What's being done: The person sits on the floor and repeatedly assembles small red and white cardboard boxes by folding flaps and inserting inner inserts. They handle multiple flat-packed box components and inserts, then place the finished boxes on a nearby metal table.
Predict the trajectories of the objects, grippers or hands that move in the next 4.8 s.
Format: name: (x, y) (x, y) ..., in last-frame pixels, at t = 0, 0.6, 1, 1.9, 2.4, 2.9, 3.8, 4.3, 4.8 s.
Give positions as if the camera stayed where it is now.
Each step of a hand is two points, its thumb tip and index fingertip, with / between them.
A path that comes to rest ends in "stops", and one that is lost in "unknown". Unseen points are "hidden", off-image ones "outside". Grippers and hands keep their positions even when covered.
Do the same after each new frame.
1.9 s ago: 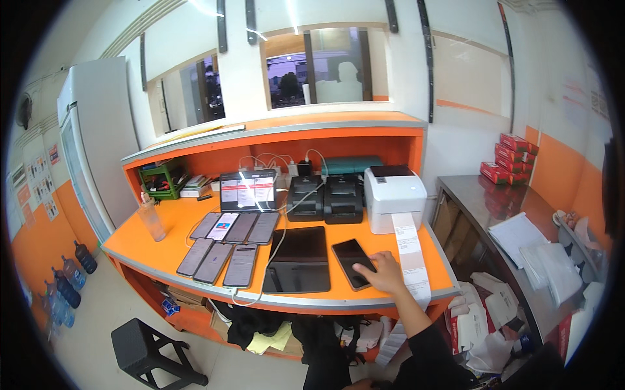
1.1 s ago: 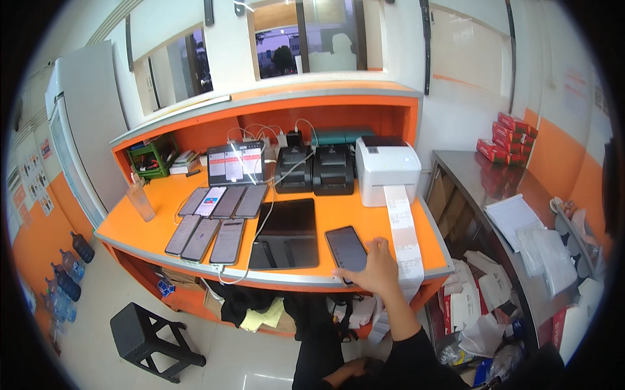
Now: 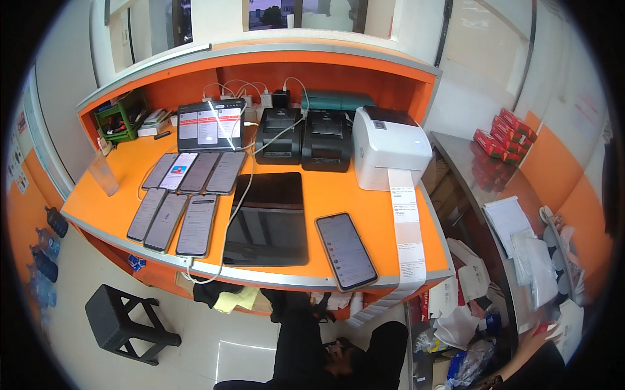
red and white cardboard box: (563, 330) (560, 331) (559, 333) (364, 355) (367, 348) (375, 341) (396, 358) (398, 368) (388, 351)
right hand: (533, 334)/(542, 328) (547, 339)/(551, 336) (516, 350)/(523, 345) (379, 360)/(377, 356) (381, 353)/(380, 351) (386, 373)/(408, 362) (400, 352)/(401, 347) (403, 354)/(403, 346) (394, 348)/(392, 341)

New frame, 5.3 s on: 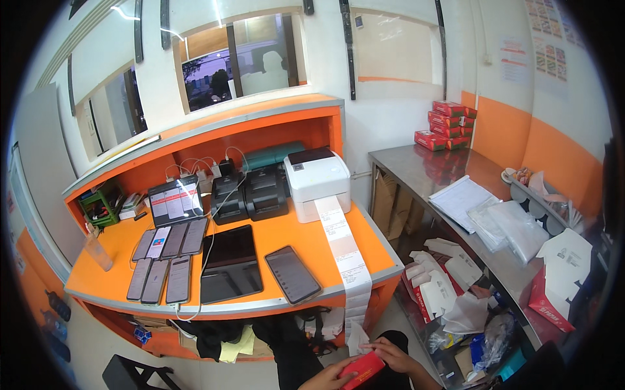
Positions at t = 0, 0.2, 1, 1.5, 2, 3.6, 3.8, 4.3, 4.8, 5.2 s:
red and white cardboard box: (361, 363) (366, 355) (359, 343) (363, 352) (371, 358) (385, 355) (383, 354) (386, 373) (384, 374) (389, 372)
right hand: (372, 356)/(366, 346) (369, 360)/(376, 351) (366, 362)/(372, 352) (370, 361)/(375, 352) (382, 360)/(386, 352) (415, 340)/(414, 338) (409, 341)/(407, 343) (408, 352)/(407, 346) (402, 361)/(397, 359) (417, 369)/(421, 371)

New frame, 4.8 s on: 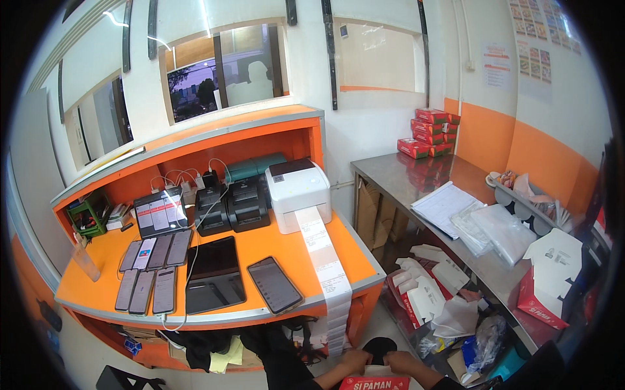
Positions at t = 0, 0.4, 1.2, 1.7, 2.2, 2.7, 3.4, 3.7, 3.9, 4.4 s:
red and white cardboard box: (375, 380) (380, 378) (380, 371) (381, 371) (381, 373) (381, 373) (359, 362) (357, 359) (351, 360) (362, 344)
left hand: (361, 373)/(367, 364) (351, 374)/(350, 370) (350, 372)/(348, 369) (356, 358)/(352, 364) (360, 361)/(358, 363) (359, 361)/(356, 364) (358, 362)/(350, 343) (359, 354)/(341, 330) (350, 346)/(339, 328) (363, 365)/(350, 338)
right hand: (393, 367)/(388, 365) (408, 375)/(413, 376) (409, 365)/(412, 354) (409, 367)/(411, 361) (407, 367)/(411, 365) (405, 368)/(414, 358) (359, 368)/(358, 344) (363, 360)/(373, 329) (358, 379)/(370, 336) (369, 368)/(385, 328)

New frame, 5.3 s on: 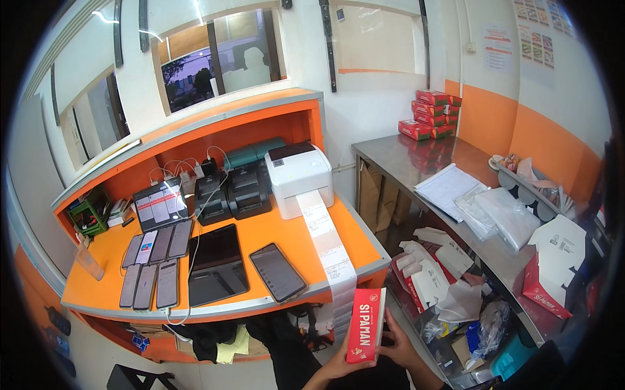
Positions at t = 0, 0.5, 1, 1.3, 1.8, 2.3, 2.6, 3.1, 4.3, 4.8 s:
red and white cardboard box: (366, 327) (377, 348) (374, 347) (372, 350) (484, 200) (466, 191) stops
left hand: (375, 364)/(356, 321) (352, 376)/(365, 346) (348, 351)/(344, 335) (339, 350)/(340, 334) (337, 341)/(347, 332) (355, 347)/(364, 339) (383, 371)/(387, 362) outside/(379, 377) outside/(382, 384) outside
right hand: (372, 353)/(390, 309) (403, 341)/(399, 309) (404, 332)/(401, 313) (403, 331)/(400, 314) (471, 264)/(469, 252) (416, 376)/(418, 373) outside outside/(406, 389) (510, 322)/(520, 314) (529, 282)/(537, 278)

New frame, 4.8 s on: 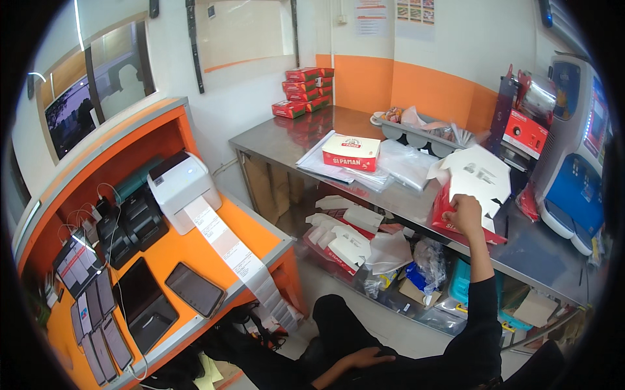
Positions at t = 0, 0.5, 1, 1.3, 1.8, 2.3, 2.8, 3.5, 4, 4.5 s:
red and white cardboard box: (471, 193) (366, 266) (316, 325) (319, 332) (314, 326) (314, 323) (307, 326) (304, 331) (300, 329) (306, 325)
left hand: (392, 359)/(379, 359) (337, 317)/(322, 296) (299, 348)/(297, 339) (302, 349)/(298, 340) (337, 337)/(328, 342) (336, 324)/(343, 320) (333, 326)/(337, 319) (323, 325)/(324, 322) (318, 328)/(321, 324) (337, 327)/(331, 320)
right hand: (448, 214)/(455, 209) (361, 321)/(357, 319) (353, 309)/(344, 302) (348, 320)/(340, 313) (342, 320)/(350, 327) (359, 320)/(368, 305) (344, 325)/(338, 316) (344, 329)/(339, 324) (338, 334)/(330, 328) (346, 317)/(341, 316)

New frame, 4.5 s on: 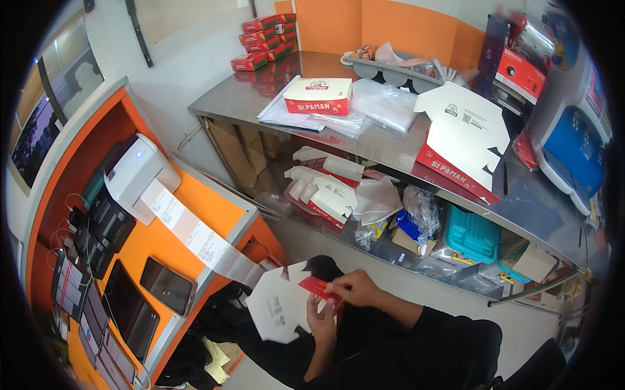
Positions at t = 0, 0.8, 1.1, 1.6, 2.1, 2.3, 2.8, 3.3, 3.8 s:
red and white cardboard box: (291, 302) (329, 290) (329, 290) (333, 291) (333, 292) (337, 286) (331, 285) (319, 304) (348, 310)
left hand: (325, 299)/(319, 291) (332, 317)/(321, 302) (337, 313)/(323, 301) (338, 315)/(330, 300) (338, 315)/(333, 300) (340, 314)/(335, 299) (359, 321)/(356, 304) (260, 308)/(282, 295) (324, 297)/(317, 294)
right hand: (333, 287)/(328, 286) (339, 287)/(340, 269) (336, 285)/(342, 269) (339, 292)/(341, 279) (339, 292)/(343, 284) (347, 273)/(344, 264) (339, 281)/(334, 256) (338, 271)/(335, 281) (344, 277)/(341, 272)

